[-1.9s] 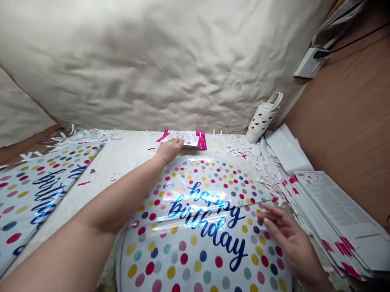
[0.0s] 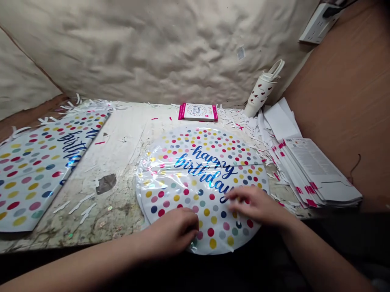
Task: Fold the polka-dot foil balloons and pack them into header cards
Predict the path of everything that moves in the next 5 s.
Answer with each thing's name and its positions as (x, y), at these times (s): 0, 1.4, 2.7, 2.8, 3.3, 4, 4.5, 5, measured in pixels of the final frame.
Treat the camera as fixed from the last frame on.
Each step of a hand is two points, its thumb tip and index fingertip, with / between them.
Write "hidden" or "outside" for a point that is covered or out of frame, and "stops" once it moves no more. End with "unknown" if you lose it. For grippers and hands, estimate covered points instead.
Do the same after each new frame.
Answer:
polka-dot birthday foil balloon: (204, 170) (203, 170) (204, 155) (202, 154) (201, 154) (184, 147) (205, 118) (199, 191)
left hand: (197, 237)/(199, 239) (156, 205)/(174, 197) (183, 193)/(181, 171) (182, 192)/(180, 170) (214, 194)/(202, 167) (148, 186)/(159, 179) (165, 194)/(166, 173) (148, 147)/(151, 148)
right hand: (228, 205)/(222, 194) (242, 229)/(223, 211) (200, 180)/(200, 160) (207, 187)/(209, 167) (242, 165)/(253, 151) (169, 180)/(162, 166) (210, 125)/(204, 120) (207, 212)/(194, 206)

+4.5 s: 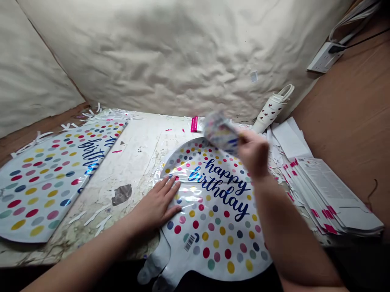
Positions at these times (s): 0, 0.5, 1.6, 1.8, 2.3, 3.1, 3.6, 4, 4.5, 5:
polka-dot birthday foil balloon: (222, 134) (214, 205) (213, 211) (213, 212) (210, 206) (212, 207) (210, 205) (209, 206) (211, 211) (212, 198)
left hand: (182, 209)/(182, 185) (170, 160)/(169, 160) (229, 202)/(239, 193) (227, 197)/(235, 185) (185, 170)/(189, 160) (190, 168)/(189, 162) (185, 165)/(182, 159) (181, 163)/(179, 158) (220, 195)/(230, 190) (200, 204)/(209, 187)
right hand: (233, 143)/(226, 138) (227, 231)/(214, 224) (237, 228)/(226, 223) (243, 234)/(231, 228) (244, 234)/(231, 228) (243, 233)/(229, 226) (243, 233)/(229, 226) (242, 233)/(229, 227) (244, 229)/(232, 224) (249, 195)/(250, 208)

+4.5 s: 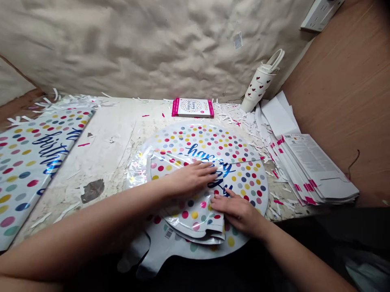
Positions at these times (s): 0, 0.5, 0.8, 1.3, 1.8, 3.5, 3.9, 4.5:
polka-dot birthday foil balloon: (190, 199) (192, 185) (183, 185) (184, 184) (210, 215) hidden (211, 243) (240, 176)
pink and white balloon packet: (318, 164) (318, 164) (318, 164) (318, 164) (318, 164) (330, 161) (211, 186) (197, 200)
left hand: (200, 182)/(211, 176) (181, 192)/(191, 174) (153, 189)/(163, 170) (191, 230)/(194, 198) (193, 213)/(207, 200) unknown
right hand: (224, 213)/(212, 209) (229, 179)/(232, 191) (215, 166)/(219, 177) (218, 192)/(208, 183) (232, 209)/(246, 182) (302, 152)/(302, 148) (209, 216)/(198, 202) (246, 176)/(244, 172)

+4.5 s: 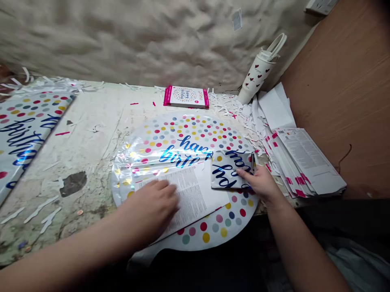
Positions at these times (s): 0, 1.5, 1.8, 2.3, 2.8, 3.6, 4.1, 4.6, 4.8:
pink and white balloon packet: (186, 195) (202, 187) (212, 167) (199, 214) (191, 209) (188, 167) (182, 181) (175, 168) (174, 166)
left hand: (179, 207)/(182, 204) (205, 177)/(206, 177) (195, 163)/(183, 132) (180, 184)/(180, 184) (184, 194)/(178, 214) (180, 198)/(175, 181) (166, 224)/(177, 214) (176, 193)/(171, 187) (167, 192)/(163, 190)
right hand: (238, 170)/(237, 166) (220, 176)/(219, 168) (223, 174)/(217, 160) (216, 144)/(211, 152) (191, 183)/(184, 186) (201, 196)/(191, 170) (198, 224)/(189, 214) (194, 198)/(185, 187) (193, 192)/(179, 184)

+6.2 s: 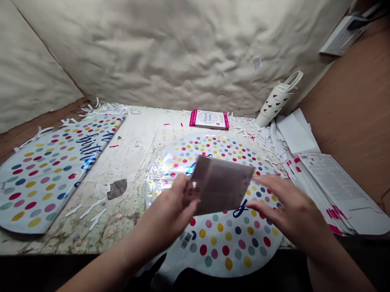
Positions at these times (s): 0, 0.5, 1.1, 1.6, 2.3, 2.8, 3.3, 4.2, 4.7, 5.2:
pink and white balloon packet: (221, 184) (226, 129) (207, 117) stops
polka-dot birthday foil balloon: (218, 215) (218, 215) (224, 176) (219, 178) (222, 183) (219, 178) (218, 161) (215, 167) (216, 166) (193, 157)
left hand: (200, 203)/(204, 183) (212, 137)/(221, 130) (231, 162)/(227, 162) (207, 248)/(209, 253) (151, 223)/(166, 213) (166, 212)/(184, 208) (173, 159)/(171, 167) (193, 196)/(192, 175) (231, 206)/(222, 178) unknown
right hand: (250, 209)/(255, 192) (281, 171)/(284, 159) (259, 240)/(243, 231) (261, 250)/(237, 237) (258, 231)/(239, 218) (284, 222)/(271, 196) (268, 161)/(267, 167) (259, 190)/(264, 176) (263, 166)/(275, 156) (185, 188)/(174, 170)

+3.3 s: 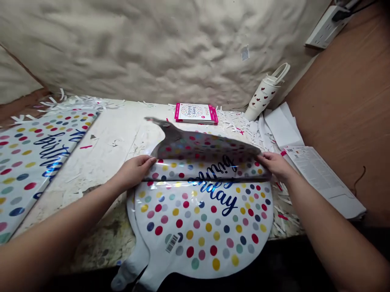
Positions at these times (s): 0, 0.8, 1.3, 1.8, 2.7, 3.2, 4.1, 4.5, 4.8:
polka-dot birthday foil balloon: (206, 160) (201, 166) (203, 165) (181, 156) (178, 153) (215, 128) (210, 174) (210, 173) (224, 172)
left hand: (157, 160)/(155, 169) (180, 198)/(179, 176) (220, 206)/(211, 176) unknown
right hand: (256, 157)/(255, 163) (248, 187)/(252, 172) (251, 163)/(263, 152) (171, 191)/(158, 172) (150, 186)/(158, 175) (231, 134)/(226, 136) (255, 162)/(248, 160) (262, 159)/(268, 160) (269, 155)/(267, 157)

